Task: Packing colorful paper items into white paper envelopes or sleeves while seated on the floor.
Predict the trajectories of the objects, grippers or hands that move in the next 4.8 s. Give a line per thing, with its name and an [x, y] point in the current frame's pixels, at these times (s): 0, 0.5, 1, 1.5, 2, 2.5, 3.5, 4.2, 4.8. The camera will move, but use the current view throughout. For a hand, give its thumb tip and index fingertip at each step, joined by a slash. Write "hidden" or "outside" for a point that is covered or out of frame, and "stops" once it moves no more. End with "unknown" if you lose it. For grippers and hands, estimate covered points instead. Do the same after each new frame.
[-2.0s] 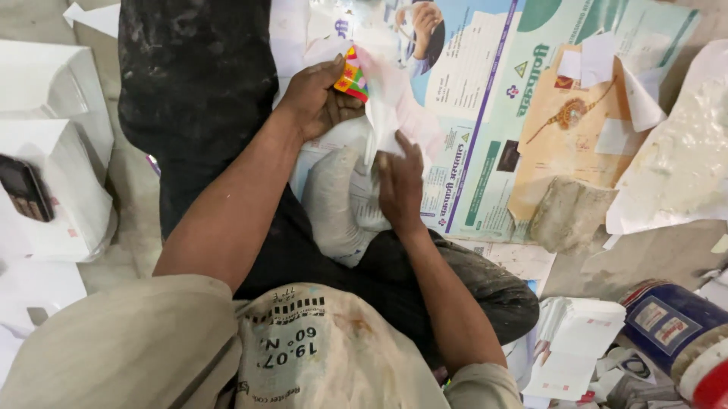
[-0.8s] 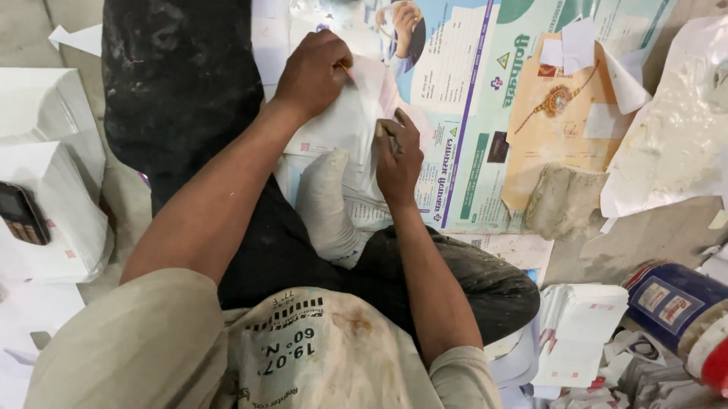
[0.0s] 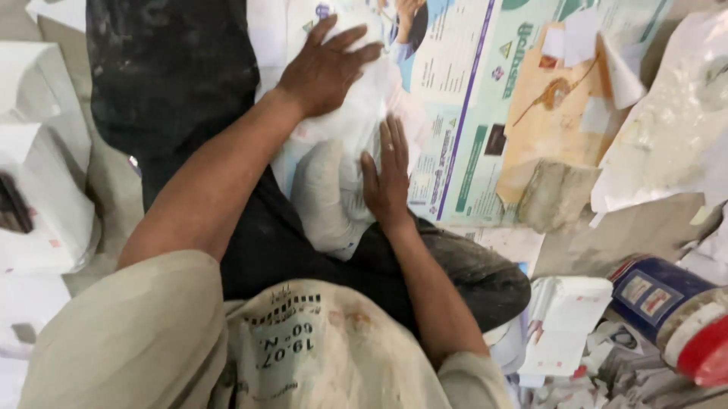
stack of white envelope blanks with colorful print: [362, 105] [348, 128] [353, 118] [368, 147] [381, 154] [373, 146] [390, 169] [343, 302] [330, 275]
left hand: [360, 83]/[379, 59] [359, 91]/[374, 73] [360, 91]/[375, 71] [369, 117]/[396, 75] [356, 136]/[372, 115] [340, 151]/[339, 111] [330, 206]/[311, 153] [391, 264]/[343, 264] [338, 265]/[352, 239]
right hand: [365, 153]/[380, 127] [364, 121]/[374, 97] [350, 135]/[365, 107] [404, 160]/[406, 161] [407, 175]/[411, 161] [373, 166]/[441, 117] [395, 225]/[407, 206] [360, 299]/[372, 266] [381, 253]/[398, 237]

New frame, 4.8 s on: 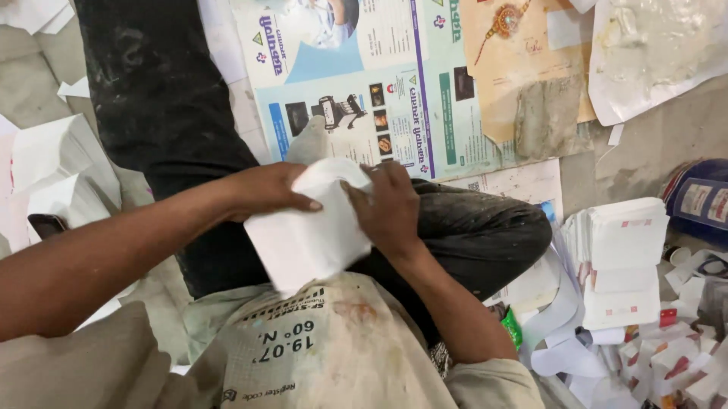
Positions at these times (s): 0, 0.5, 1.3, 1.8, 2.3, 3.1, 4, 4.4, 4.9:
stack of white envelope blanks with colorful print: [309, 225] [317, 214] [345, 124] [313, 92] [346, 58] [344, 89] [340, 109] [346, 87] [322, 91]
left hand: [315, 215]/[328, 193] [320, 274]/[334, 267] [327, 117]/[340, 111] [299, 103]/[285, 47] [323, 85]/[291, 19] [313, 106]/[316, 77] [317, 107]/[313, 85] [323, 108]/[325, 100] [302, 132]/[296, 90]
right hand: [349, 190]/[363, 173] [358, 221]/[347, 179] [364, 146]/[385, 105] [358, 110]/[358, 81] [356, 87]/[385, 46] [355, 109]/[380, 56] [358, 118]/[379, 83] [365, 116]/[369, 103] [346, 140]/[353, 114]

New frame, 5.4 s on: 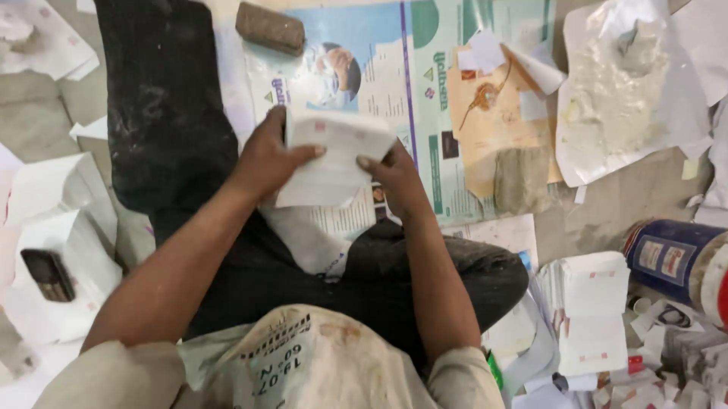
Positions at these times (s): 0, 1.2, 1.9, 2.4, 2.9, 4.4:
stack of white envelope blanks with colorful print: [333, 157] [297, 148] [302, 136] [305, 138] [317, 144] [290, 136]
brown brick block: [271, 28] [271, 28] [271, 28] [271, 28] [271, 28] [310, 100]
left hand: [322, 150]/[304, 123] [296, 139]/[268, 106] [315, 157]/[338, 142] [314, 157]/[324, 130] [349, 146]/[356, 91] [337, 187]/[356, 153]
right hand: [358, 163]/[372, 134] [302, 176]/[290, 107] [309, 52]/[306, 29] [325, 146]/[336, 156] [350, 121]/[365, 124] [303, 101]/[295, 78]

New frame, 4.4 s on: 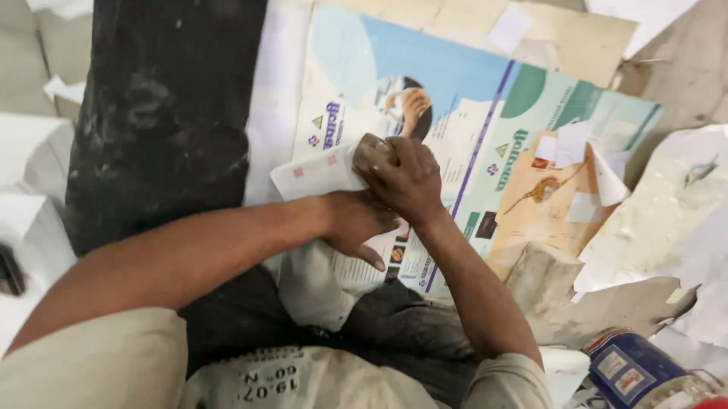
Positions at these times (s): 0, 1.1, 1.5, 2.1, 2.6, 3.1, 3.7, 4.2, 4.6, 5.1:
stack of white envelope blanks with colorful print: [336, 182] [351, 179] [336, 193] [322, 178] [325, 184] [332, 196] [344, 190] [339, 179] [330, 191] [358, 187]
brown brick block: [378, 161] [425, 133] [411, 155] [350, 151] [346, 132] [379, 174] [417, 163] [376, 161] [405, 186] [462, 108]
left hand: [377, 272]/[402, 221] [356, 218]/[377, 185] [326, 219]/[346, 204] [301, 218]/[304, 214] [304, 236]/[308, 232] [294, 210]/[307, 201] [292, 213]/[306, 204] [295, 215]/[311, 206] [294, 224]/[311, 219] [356, 149]/[343, 129]
right hand: [371, 164]/[374, 143] [415, 107]/[431, 79] [391, 153]/[411, 130] [337, 178]/[350, 152] [320, 147]/[340, 114] [365, 162]/[374, 135] [407, 156]/[426, 137] [362, 168]/[382, 150] [409, 156]/[415, 153] [362, 205]/[406, 167]

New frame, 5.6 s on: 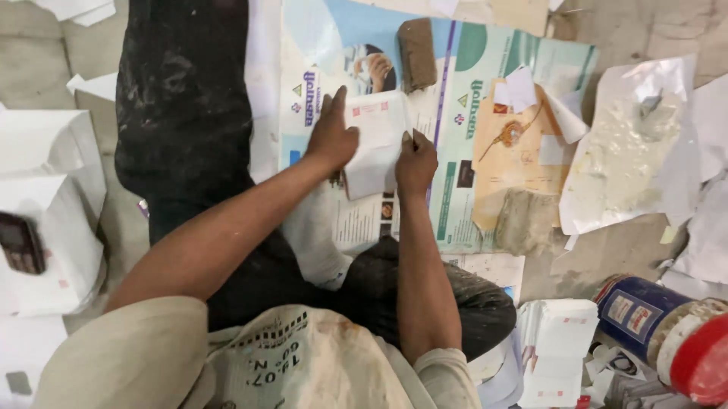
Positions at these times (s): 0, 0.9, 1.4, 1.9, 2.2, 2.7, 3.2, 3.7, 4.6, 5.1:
stack of white envelope blanks with colorful print: [373, 142] [389, 168] [394, 178] [340, 191] [386, 254] [427, 182] [381, 173] [369, 178] [57, 369] [94, 324]
left hand: [355, 132]/[338, 87] [362, 178]/[366, 149] [360, 202]/[359, 193] [334, 206]/[335, 206] [341, 282]/[379, 277] [382, 183]/[388, 167] [355, 171]/[357, 147] [335, 189]/[343, 169] [158, 285]/[172, 259] [36, 364]/[48, 342]
right hand: [407, 136]/[414, 131] [388, 192]/[423, 161] [451, 224]/[458, 188] [364, 230]/[375, 221] [424, 220]/[425, 184] [464, 189]/[446, 178] [383, 186]/[417, 150] [409, 200]/[423, 162] [223, 276]/[218, 243] [90, 335]/[71, 286]

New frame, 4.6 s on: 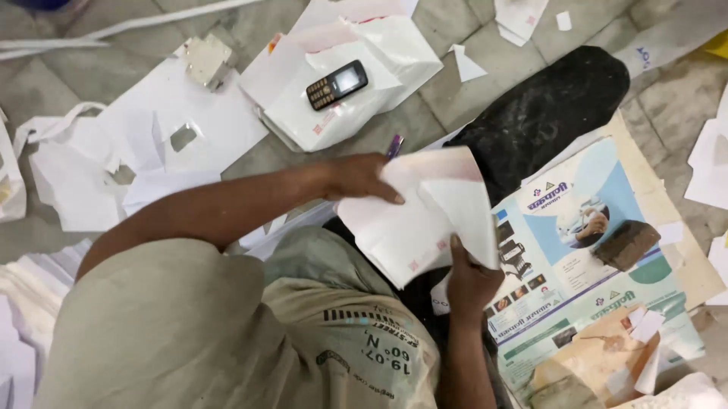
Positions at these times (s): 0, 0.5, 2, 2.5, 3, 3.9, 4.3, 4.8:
stack of white envelope blanks with colorful print: [419, 214] [256, 152] hidden hidden hidden [411, 170] stops
stack of white envelope blanks with colorful print: outside outside outside outside outside [587, 264] [536, 271] [578, 231]
left hand: [398, 198]/[402, 187] [219, 140]/[225, 130] outside outside outside [558, 252]/[586, 227] [529, 251]/[544, 235] [538, 227]/[560, 202]
right hand: [455, 242]/[475, 221] [329, 179]/[353, 140] outside outside outside [557, 279]/[594, 278] [541, 278]/[565, 277] [556, 260]/[558, 265]

